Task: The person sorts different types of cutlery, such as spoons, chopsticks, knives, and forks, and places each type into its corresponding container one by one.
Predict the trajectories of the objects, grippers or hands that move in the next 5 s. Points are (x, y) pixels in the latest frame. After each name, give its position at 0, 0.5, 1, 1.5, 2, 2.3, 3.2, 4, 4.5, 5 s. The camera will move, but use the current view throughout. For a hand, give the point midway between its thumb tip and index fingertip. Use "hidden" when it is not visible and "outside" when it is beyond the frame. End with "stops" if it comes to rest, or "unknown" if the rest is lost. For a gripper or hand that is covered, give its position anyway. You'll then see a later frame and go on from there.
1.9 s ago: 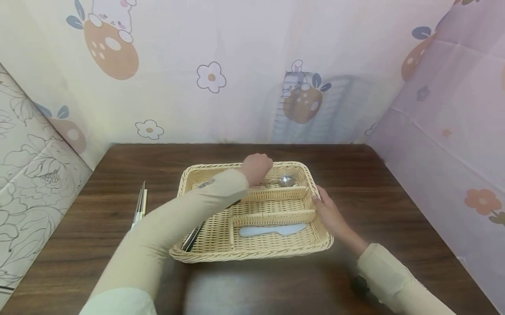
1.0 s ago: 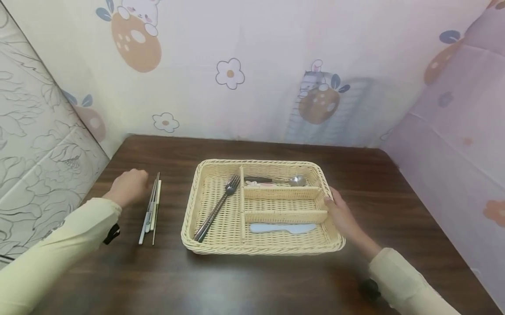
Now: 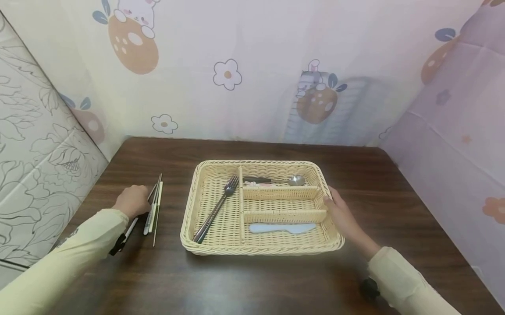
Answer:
metal chopstick with white handle: (140, 212) (135, 199) (169, 175) (218, 177) (261, 183) (278, 192) (284, 205) hidden hidden hidden
left hand: (149, 207) (147, 196) (176, 179) (228, 177) (271, 186) (289, 195) (294, 207) (283, 196) (184, 188) (155, 211)

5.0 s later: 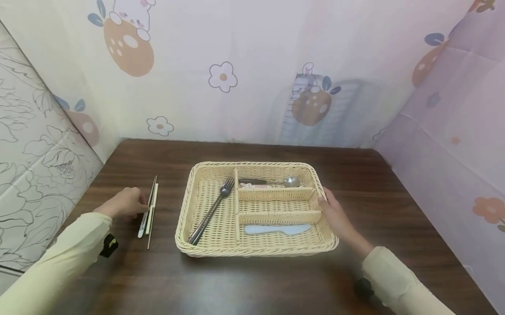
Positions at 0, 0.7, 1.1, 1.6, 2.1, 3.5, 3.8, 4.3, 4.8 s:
metal chopstick with white handle: (148, 207) (139, 198) (171, 174) (235, 186) (266, 189) (273, 209) stops
left hand: (150, 212) (145, 201) (173, 182) (243, 185) (277, 195) (282, 206) (270, 191) (166, 175) (153, 202)

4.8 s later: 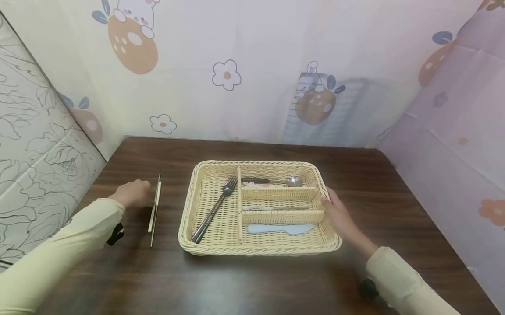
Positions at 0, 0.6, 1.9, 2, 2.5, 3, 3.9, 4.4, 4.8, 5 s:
metal chopstick with cream handle: (155, 203) (151, 201) (220, 172) (231, 174) (267, 185) (276, 190) (275, 203) stops
left hand: (157, 200) (155, 203) (210, 176) (221, 178) (264, 189) (284, 194) (281, 200) (283, 203) (254, 185) (200, 177)

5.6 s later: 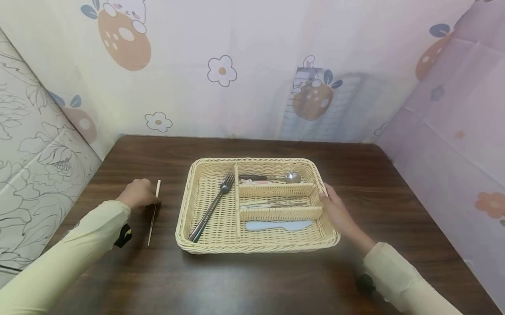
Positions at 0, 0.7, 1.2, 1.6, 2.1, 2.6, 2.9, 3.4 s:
metal chopstick with cream handle: (154, 212) (149, 208) (159, 185) (191, 175) (240, 179) (274, 186) (282, 186) (280, 199)
left hand: (160, 201) (163, 197) (166, 180) (202, 173) (247, 179) (285, 186) (295, 186) (299, 195)

